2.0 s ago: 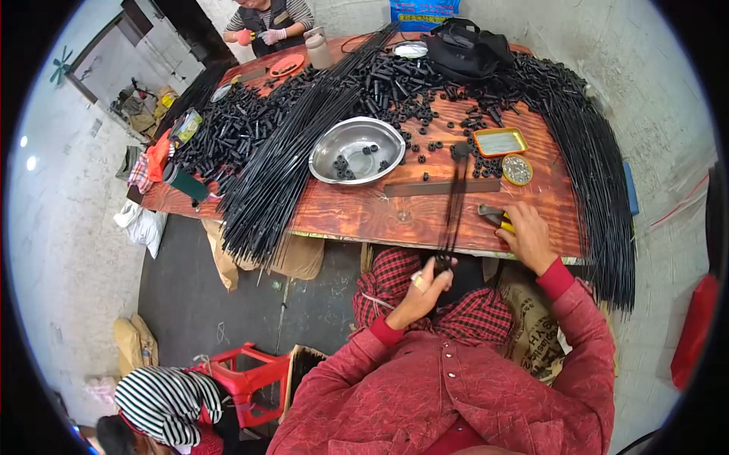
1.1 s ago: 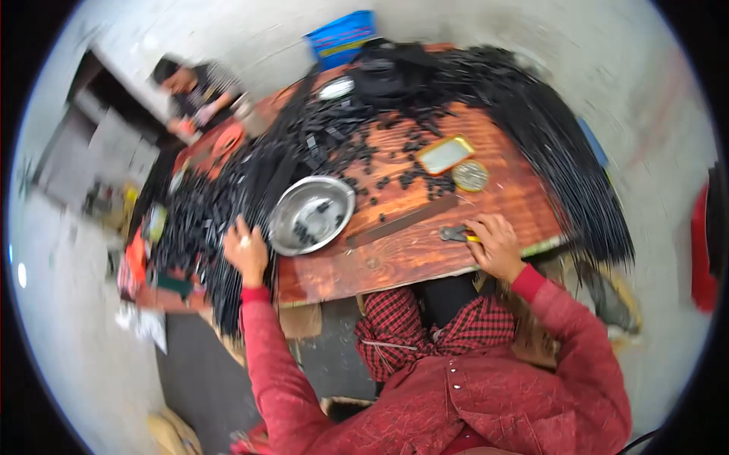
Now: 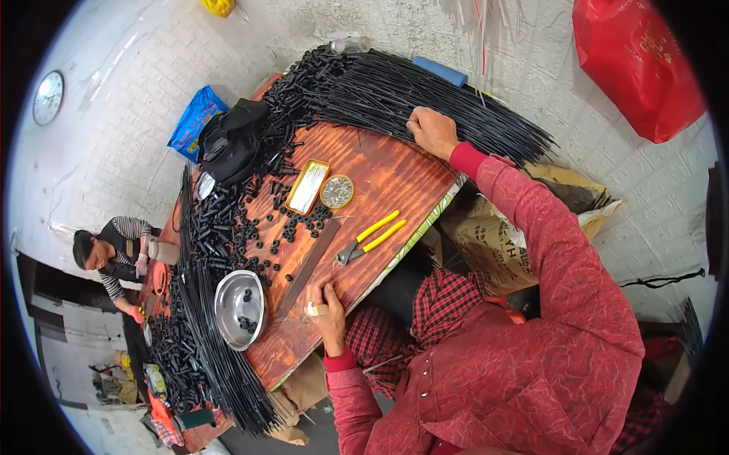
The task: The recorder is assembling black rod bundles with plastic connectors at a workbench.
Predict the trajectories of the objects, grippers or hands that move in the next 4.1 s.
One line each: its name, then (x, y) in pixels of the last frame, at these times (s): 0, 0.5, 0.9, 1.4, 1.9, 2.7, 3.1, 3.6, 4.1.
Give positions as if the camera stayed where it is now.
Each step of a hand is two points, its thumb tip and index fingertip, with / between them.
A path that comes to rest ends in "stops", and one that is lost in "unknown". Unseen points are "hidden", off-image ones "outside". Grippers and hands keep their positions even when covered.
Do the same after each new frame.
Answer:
bundle of thin black rods: hidden hidden hidden hidden (408, 104) (401, 75) (389, 71) (347, 33) (339, 78)
right hand: (409, 125)/(417, 123) (410, 139)/(417, 135) (421, 114)/(432, 110) (397, 131)/(408, 115) (406, 103)/(416, 99) (392, 73)/(404, 68) (379, 71)/(397, 86) (335, 24)/(330, 37) (341, 95)/(333, 103)

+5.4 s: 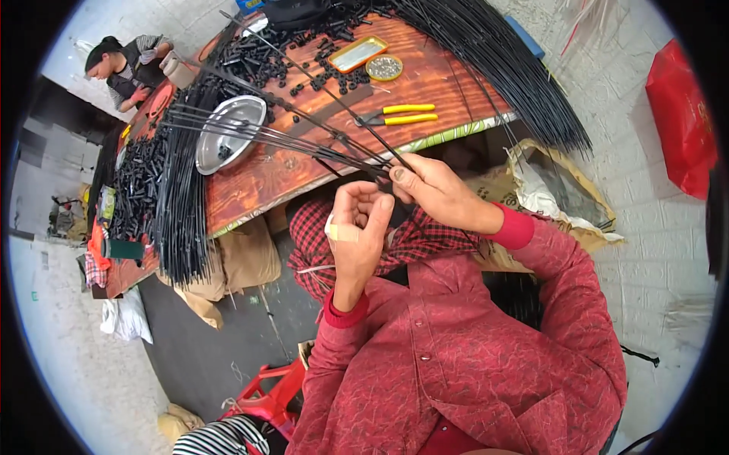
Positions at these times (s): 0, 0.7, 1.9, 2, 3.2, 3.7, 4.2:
bundle of thin black rods: (336, 157) (361, 184) (372, 187) (373, 188) (366, 192) (365, 189) (361, 186)
single hinged black rod: hidden hidden hidden hidden (379, 182) (388, 181) (401, 136)
left hand: (388, 197)/(374, 186) (357, 206)/(354, 202) (371, 183)/(376, 190) (372, 184)/(376, 192) (367, 186)/(372, 182) stops
right hand: (394, 170)/(391, 182) (402, 204)/(390, 216) (381, 201)/(381, 213) (382, 203)/(383, 214) (381, 201)/(391, 210) (390, 180)/(390, 187) (406, 148)/(401, 144)

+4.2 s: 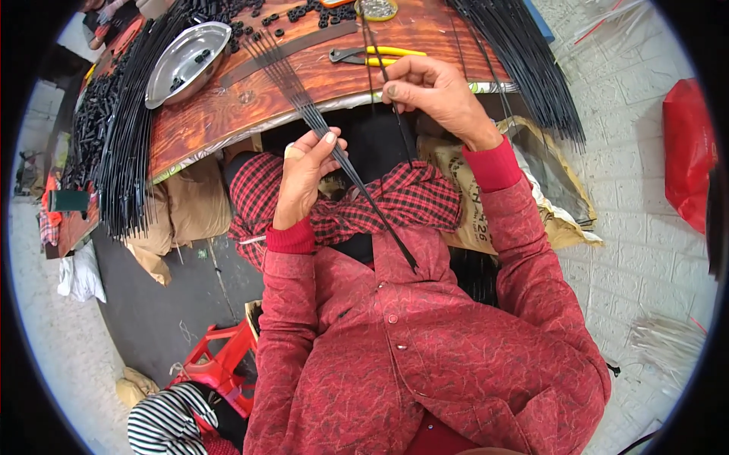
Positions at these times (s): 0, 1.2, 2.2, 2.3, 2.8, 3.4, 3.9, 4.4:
single hinged black rod: (384, 74) (342, 51) (351, 26) (350, 22) (329, 74) (315, 58) outside outside
right hand: (387, 88)/(382, 84) (337, 51)/(328, 48) (330, 37)/(322, 25) (348, 34)/(335, 19) (341, 36)/(339, 33) (317, 69)/(329, 62) outside/(331, 2) outside

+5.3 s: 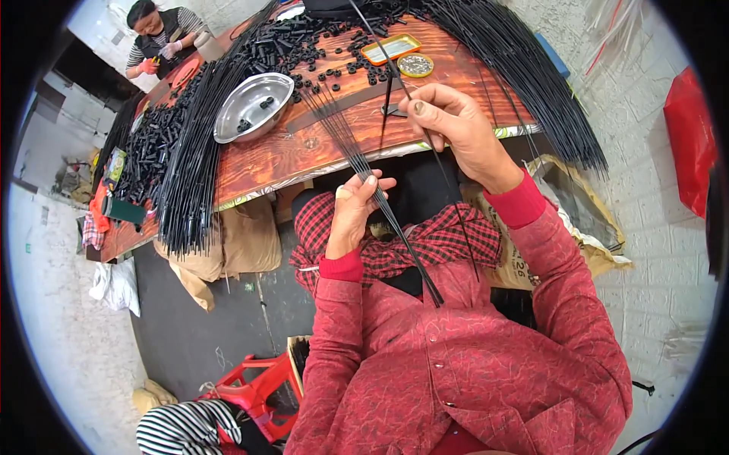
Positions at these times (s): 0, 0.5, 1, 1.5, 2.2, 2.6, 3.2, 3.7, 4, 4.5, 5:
single hinged black rod: (410, 102) (389, 178) hidden hidden hidden hidden hidden hidden hidden hidden hidden
pair of hinged black rods: hidden hidden hidden hidden hidden hidden hidden (499, 83) (501, 84) (500, 76) (494, 18)
left hand: (375, 177)/(380, 173) (373, 179)/(378, 174) (369, 169)/(380, 169) (366, 156)/(380, 159) (366, 155)/(380, 157) (369, 167)/(378, 167) stops
right hand: (414, 105)/(402, 110) (388, 177)/(390, 184) (378, 177)/(385, 184) (371, 171)/(363, 185) (369, 174)/(361, 190) (372, 183)/(366, 201) (480, 90)/(489, 92) (502, 83)/(507, 88) (503, 85)/(508, 87) (504, 75)/(507, 79) (505, 33)/(504, 36)

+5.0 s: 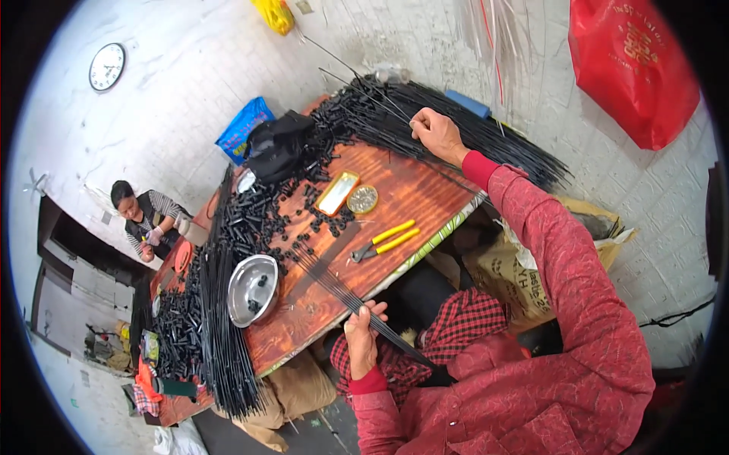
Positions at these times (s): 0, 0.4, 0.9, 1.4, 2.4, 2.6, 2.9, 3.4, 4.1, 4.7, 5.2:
bundle of thin black rods: (359, 307) (359, 306) (360, 309) (358, 310) (354, 311) (356, 311) (353, 315) (355, 315) (355, 315) (354, 318) (363, 322)
pair of hinged black rods: (399, 114) (382, 102) (354, 82) (398, 106) (351, 214) (357, 267) (355, 293) (375, 294) (395, 246) (371, 307) (385, 330)
right hand: (414, 122)/(416, 124) (394, 109)/(393, 113) (365, 100)/(360, 102) (414, 157)/(412, 156) (443, 271)/(437, 276) (449, 317)/(446, 324) (441, 336)/(438, 339) (454, 342)/(450, 347) (453, 292)/(448, 296) (411, 332)/(408, 335) (415, 350)/(419, 350)

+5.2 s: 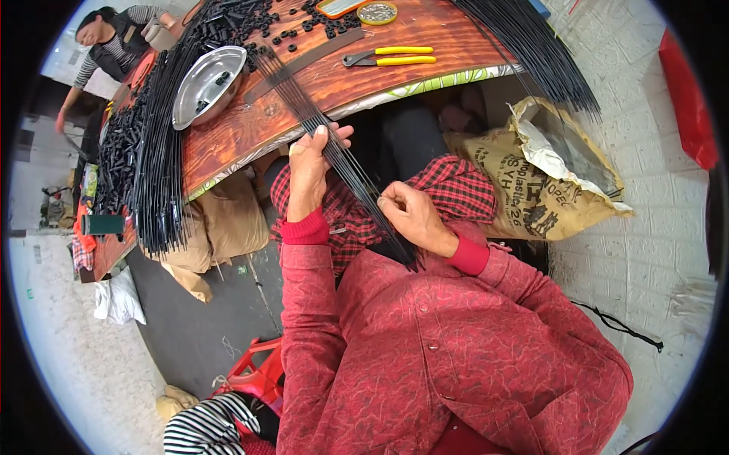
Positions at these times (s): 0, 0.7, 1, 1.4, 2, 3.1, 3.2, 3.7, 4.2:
bundle of thin black rods: (330, 146) (328, 137) (332, 134) (335, 134) (342, 132) stops
left hand: (322, 125)/(335, 125) (325, 122)/(337, 120) (326, 117)/(336, 114) (329, 117)/(342, 115) (333, 132)/(332, 132) (334, 132)/(333, 129) (334, 133)/(333, 129) (337, 127)/(339, 127) (343, 125)/(344, 128)
right hand: (381, 200)/(386, 202) (382, 206)/(387, 216) (377, 196)/(371, 203) (372, 186)/(362, 202) (360, 159)/(351, 174) stops

